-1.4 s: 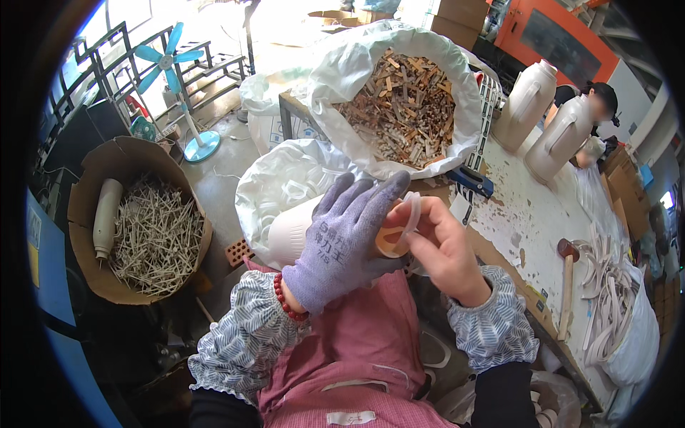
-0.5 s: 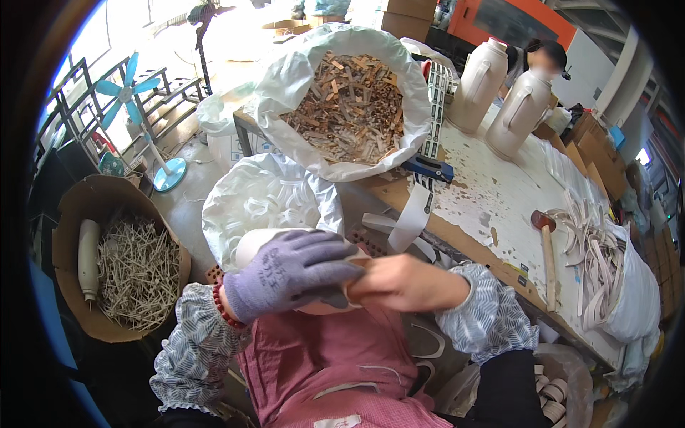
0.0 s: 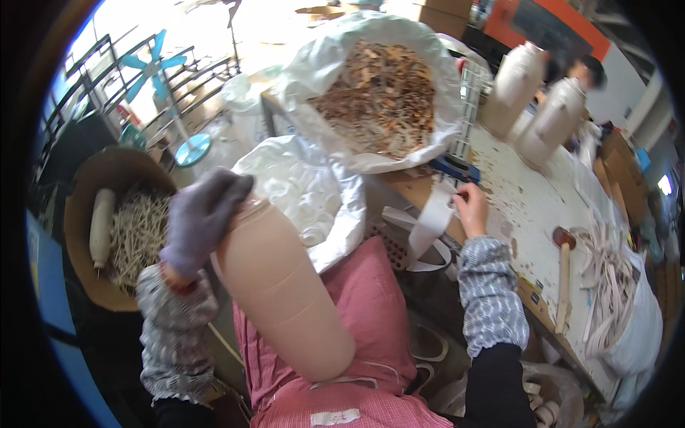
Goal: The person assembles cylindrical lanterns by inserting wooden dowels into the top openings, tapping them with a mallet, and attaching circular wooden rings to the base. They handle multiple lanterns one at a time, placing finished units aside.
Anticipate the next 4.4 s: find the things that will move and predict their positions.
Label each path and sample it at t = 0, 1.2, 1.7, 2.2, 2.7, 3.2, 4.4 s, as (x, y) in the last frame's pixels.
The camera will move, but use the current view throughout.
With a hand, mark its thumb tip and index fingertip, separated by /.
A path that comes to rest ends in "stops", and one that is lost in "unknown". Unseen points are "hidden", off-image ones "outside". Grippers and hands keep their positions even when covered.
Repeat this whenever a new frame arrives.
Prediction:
pink thermos shell: (284, 291) (291, 309) (280, 339) (263, 351) (338, 352) (321, 361) (331, 345)
narrow dark label sticker: (458, 193) (295, 289) hidden hidden hidden hidden hidden
copper trim strip: hidden hidden hidden hidden (379, 141) (303, 314) hidden
left hand: (248, 190)/(242, 190) (283, 296)/(273, 246) (267, 268)/(259, 249) (225, 333)/(225, 330) (308, 323)/(301, 309) (298, 328)/(306, 309) (302, 351)/(302, 326)
right hand: (455, 197)/(460, 193) (299, 291)/(304, 286) (269, 308)/(259, 284) (387, 147)/(390, 147) (382, 149)/(384, 146) (320, 314)/(313, 307) (385, 141)/(391, 136)

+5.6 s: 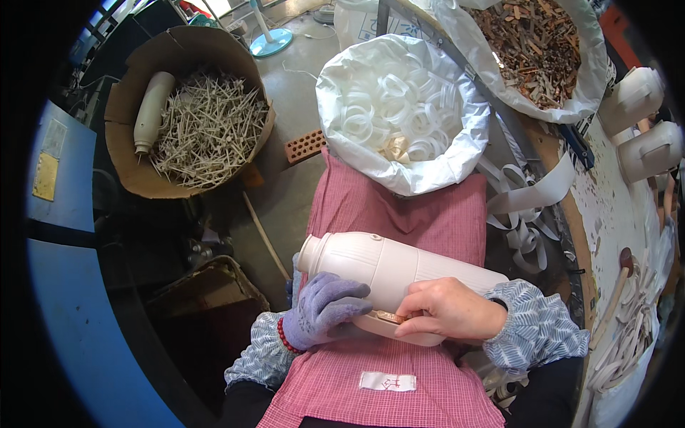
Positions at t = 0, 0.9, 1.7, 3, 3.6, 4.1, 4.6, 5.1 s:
pink thermos shell: (391, 276) (488, 288) (536, 252) (428, 198) (341, 179) (419, 205) (435, 193) (433, 229)
copper trim strip: hidden hidden hidden (428, 131) (288, 131) (378, 137) (376, 91) (475, 195)
copper trim strip: (387, 317) (518, 262) (570, 216) hidden hidden hidden hidden hidden
wooden-handled mallet: (618, 287) (618, 287) (606, 229) (614, 284) stops
pink threaded base ring: hidden hidden hidden (495, 368) (458, 313) (541, 217) (551, 216) (461, 293)
left hand: (360, 323)/(369, 304) (434, 202)/(437, 195) (511, 154)/(514, 152) (341, 134)/(352, 142) (232, 190)/(249, 191) (306, 199)/(308, 188) (244, 175)/(252, 155) (410, 109)/(424, 82)
right hand: (398, 335)/(403, 321) (553, 249)/(549, 238) (597, 236)/(600, 232) (520, 343)/(521, 335) (485, 326)/(470, 294) (507, 264)/(534, 231) (557, 239)/(548, 206) (434, 256)/(430, 246)

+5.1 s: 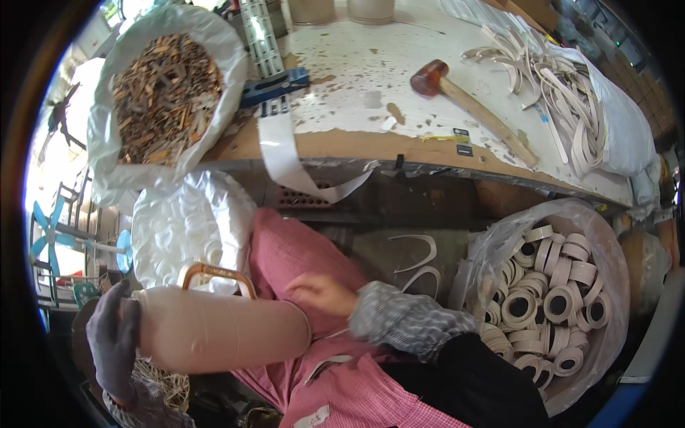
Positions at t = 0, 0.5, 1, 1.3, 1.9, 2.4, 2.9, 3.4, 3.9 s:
pink thermos shell: (219, 330) (199, 329) (251, 333) (259, 372) (245, 395) (259, 403) (272, 406) (259, 399) (188, 361)
copper trim strip: (219, 272) (199, 271) (203, 289) (199, 330) hidden hidden hidden hidden hidden
U-shaped pink carry handle: (426, 248) (426, 248) (421, 272) (376, 249) (162, 287) (192, 304) (202, 299) (188, 245) (261, 358)
left hand: (122, 326)/(116, 296) (101, 337)/(99, 324) (236, 396)/(220, 411) outside outside (224, 387)/(229, 373) (235, 388)/(238, 375) (210, 382)/(205, 365) (190, 425)/(178, 411)
right hand: (298, 298)/(290, 293) (406, 281)/(407, 279) (406, 293)/(408, 288) (379, 272)/(373, 252) (247, 334)/(234, 324) (264, 340)/(249, 325) (269, 338)/(256, 323) (258, 289)/(253, 278) (198, 308)/(206, 304)

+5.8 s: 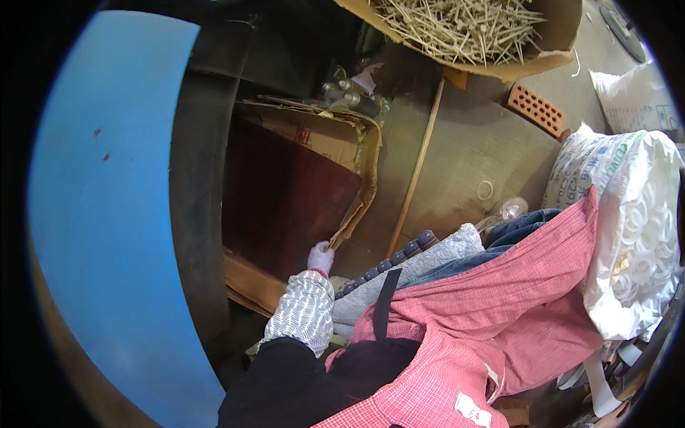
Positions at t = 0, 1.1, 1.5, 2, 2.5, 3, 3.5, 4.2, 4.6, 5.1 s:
long wooden stick with orange tape: (417, 166) (417, 166) (417, 166) (417, 166) (417, 166) (417, 166) (417, 166) (306, 212) (291, 266) (254, 252)
narrow dark label sticker: hidden hidden hidden hidden hidden hidden hidden (641, 257) (560, 213) (405, 161)
left hand: (332, 249)/(329, 243) (351, 288)/(333, 263) (362, 286)/(341, 268) (357, 288)/(357, 286) (360, 285)/(359, 285) (396, 229)/(393, 229) (401, 194)/(403, 191) (308, 278)/(299, 269) (302, 349)/(295, 345) (247, 212)/(253, 216)

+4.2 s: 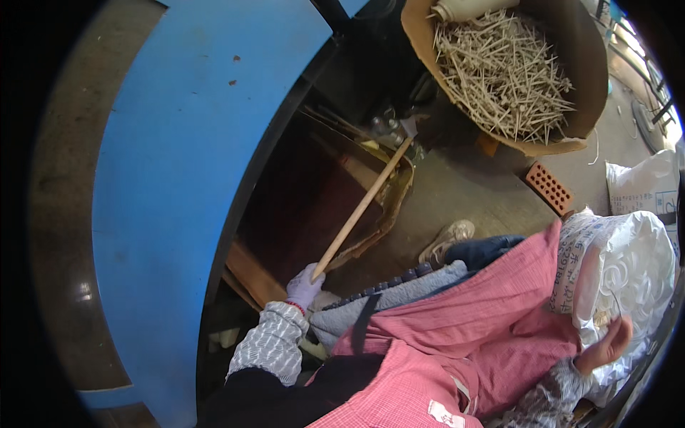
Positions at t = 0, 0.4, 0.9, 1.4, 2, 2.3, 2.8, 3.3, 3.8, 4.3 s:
long wooden stick with orange tape: (362, 209) (319, 255) (308, 225) (359, 165) (332, 197) (341, 216) (305, 217) (290, 216) (272, 263) (340, 160)
narrow dark label sticker: (615, 303) (555, 256) (451, 195) (367, 156) (349, 210) (387, 214) (358, 198) (366, 195) (361, 206) (369, 192)
pink thermos shell: hidden hidden hidden hidden (265, 198) (305, 171) (318, 188) (356, 194) stops
pink thermos shell: hidden hidden hidden hidden (292, 159) (292, 159) (292, 159) (292, 159) (259, 190) (304, 260)
left hand: (324, 275)/(317, 265) (291, 341)/(284, 336) (290, 197)/(296, 202) (317, 177)/(319, 185) (317, 231)/(316, 237) (342, 232)/(345, 238) (275, 225)/(274, 231) (293, 265)/(287, 262) (274, 284)/(266, 283) (353, 175)/(348, 176)
right hand: (617, 324)/(621, 318) (531, 238)/(537, 231) (352, 246)/(352, 192) (379, 198)/(372, 169) (377, 228)/(355, 209) (408, 230)/(392, 212) (371, 223)/(364, 197) (375, 224)/(369, 197) (371, 235)/(365, 208) (369, 223)/(372, 195)

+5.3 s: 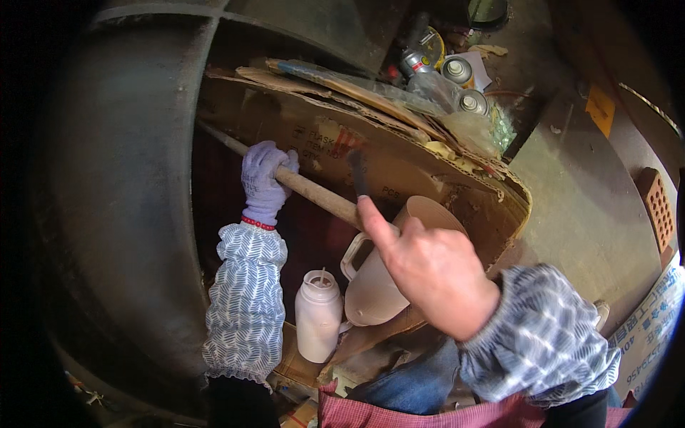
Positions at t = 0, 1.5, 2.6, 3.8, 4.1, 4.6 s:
long wooden stick with orange tape: (294, 182) (485, 256) (485, 256) (485, 256) (485, 256) hidden
pink thermos shell: (391, 267) outside hidden hidden hidden hidden
left hand: (295, 156)/(285, 162) outside/(413, 404) unknown

